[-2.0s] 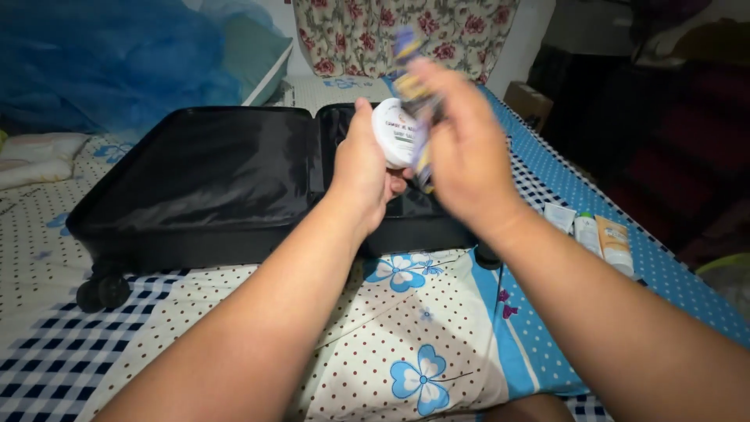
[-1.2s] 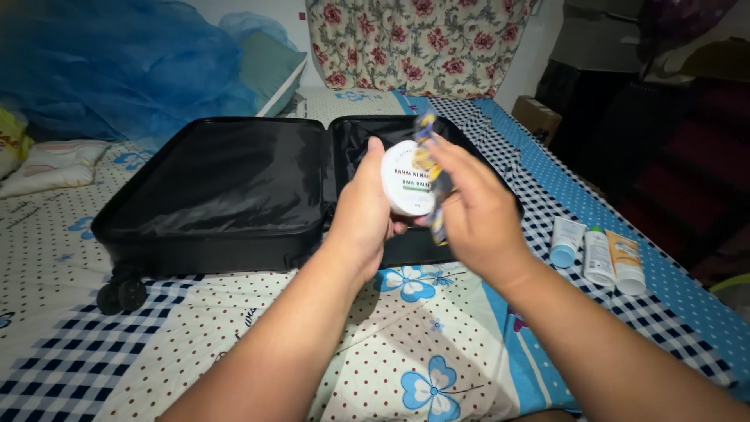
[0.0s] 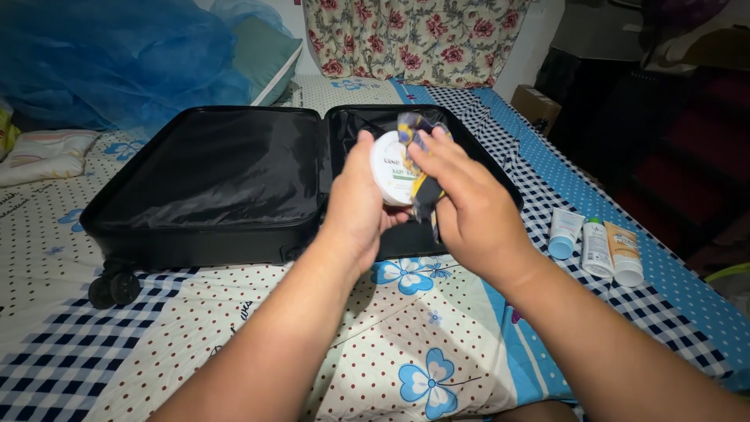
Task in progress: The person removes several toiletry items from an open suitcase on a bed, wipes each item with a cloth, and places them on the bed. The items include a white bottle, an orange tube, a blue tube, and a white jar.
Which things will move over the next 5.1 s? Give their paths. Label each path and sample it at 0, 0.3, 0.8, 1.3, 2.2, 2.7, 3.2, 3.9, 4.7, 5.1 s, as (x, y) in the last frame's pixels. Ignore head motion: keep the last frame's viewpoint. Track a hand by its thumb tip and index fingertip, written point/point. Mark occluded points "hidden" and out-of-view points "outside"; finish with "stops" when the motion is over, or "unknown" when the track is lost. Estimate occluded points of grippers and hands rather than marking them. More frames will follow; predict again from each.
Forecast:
white round baby balm jar: (394, 168) (389, 166) (381, 178) (383, 182) (390, 185) (401, 188) (391, 189) (412, 181) (406, 168) (387, 152)
blue and yellow patterned cloth: (420, 170) (399, 177) (463, 205) (467, 148) (476, 208) (470, 202) (424, 181) (428, 156) (460, 131) (392, 183)
left hand: (363, 133)/(410, 156) (358, 139)/(400, 152) (342, 150)/(388, 165) (345, 154)/(392, 171) (353, 155)/(399, 173) (363, 158)/(409, 177) (364, 158)/(412, 180) (383, 145)/(430, 168) (364, 137)/(415, 155) (353, 137)/(398, 146)
right hand: (452, 194)/(414, 149) (434, 220)/(395, 178) (474, 152)/(462, 169) (464, 164)/(470, 143) (473, 176)/(484, 181) (459, 160)/(470, 143) (424, 190)/(427, 162) (438, 162)/(423, 136) (475, 122)/(463, 108) (403, 186)/(388, 164)

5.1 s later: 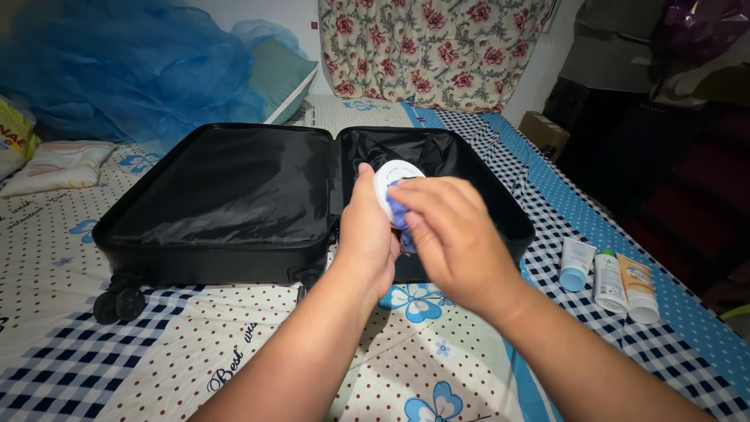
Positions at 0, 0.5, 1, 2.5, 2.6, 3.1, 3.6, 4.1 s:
white round baby balm jar: (395, 182) (399, 176) (401, 176) (408, 171) (412, 175) (451, 193) (430, 186) (406, 170)
blue and yellow patterned cloth: (401, 216) (393, 220) (397, 219) (432, 201) (436, 201) (475, 184) (460, 197) (440, 211)
left hand: (362, 167)/(406, 175) (365, 170)/(410, 183) (370, 170)/(411, 188) (421, 194)/(399, 158) (420, 197)/(407, 168) (441, 211)/(442, 173) (418, 174)/(432, 165) (410, 186)/(386, 161)
right hand: (412, 219)/(398, 197) (403, 220)/(387, 201) (406, 220)/(391, 202) (440, 196)/(433, 174) (441, 197)/(433, 175) (483, 159)/(459, 152) (455, 173)/(447, 158) (443, 192)/(438, 175)

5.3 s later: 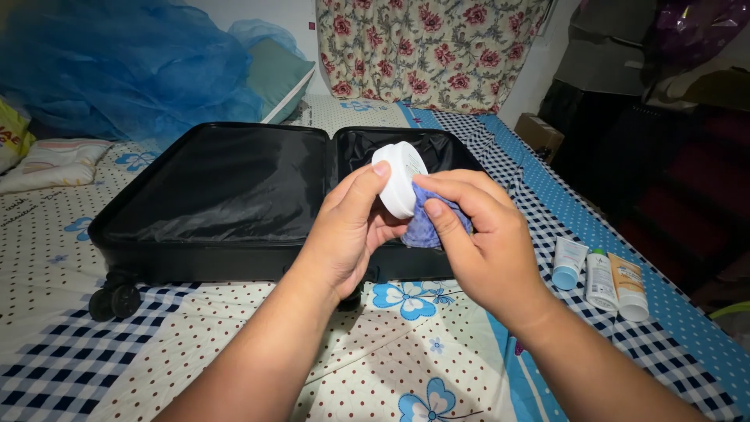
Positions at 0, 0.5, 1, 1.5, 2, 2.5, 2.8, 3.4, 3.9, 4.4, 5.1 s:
white round baby balm jar: (398, 178) (411, 190) (421, 189) (397, 178) (410, 183) (404, 195) (413, 208) (411, 203) (410, 201) (409, 199) (460, 198)
blue and yellow patterned cloth: (431, 217) (445, 199) (457, 199) (444, 187) (445, 200) (443, 195) (432, 193) (426, 210) (422, 249) (429, 243) (487, 227)
left hand: (379, 166)/(408, 170) (399, 178)/(421, 176) (401, 172)/(428, 180) (383, 169)/(389, 169) (376, 165)/(428, 171) (381, 161)/(427, 171) (386, 164)/(425, 185) (381, 168)/(406, 191) (425, 196)/(402, 183) (434, 208)/(403, 168) (466, 230)/(435, 174)
right hand: (431, 208)/(421, 187) (436, 189)/(429, 165) (449, 190)/(445, 170) (449, 185)/(454, 150) (446, 198)/(448, 166) (436, 184)/(437, 165) (429, 175)/(417, 162) (440, 187)/(416, 185) (444, 174)/(399, 196) (437, 181)/(402, 195) (477, 198)/(478, 193)

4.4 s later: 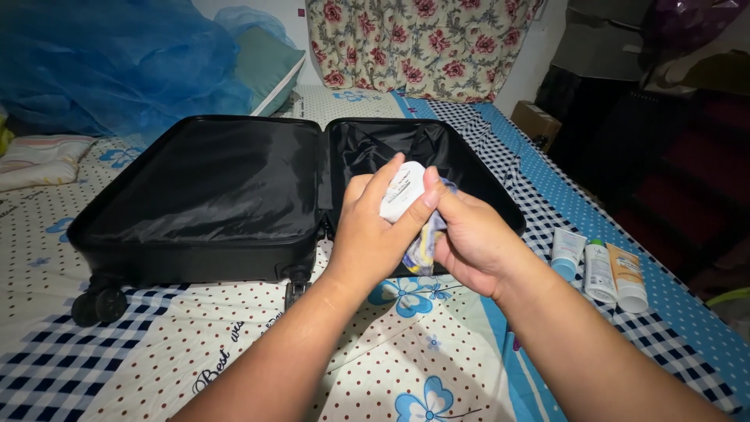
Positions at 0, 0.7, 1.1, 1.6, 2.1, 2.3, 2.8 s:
white round baby balm jar: (404, 192) (458, 189) (553, 211) (598, 262) (603, 260) (600, 256) (589, 244)
blue and yellow patterned cloth: (425, 238) (485, 218) (586, 236) (629, 288) (618, 286) (583, 253) (455, 218)
left hand: (431, 200)/(398, 159) (464, 222)/(431, 164) (558, 239)/(536, 208) (596, 288)/(575, 246) (594, 278)/(584, 242) (554, 243)/(552, 216) (371, 226)/(352, 239)
right hand: (433, 172)/(397, 187) (474, 188)/(476, 183) (591, 205)/(580, 208) (638, 260)/(629, 265) (629, 259)/(618, 262) (602, 228)/(595, 230) (449, 219)/(451, 210)

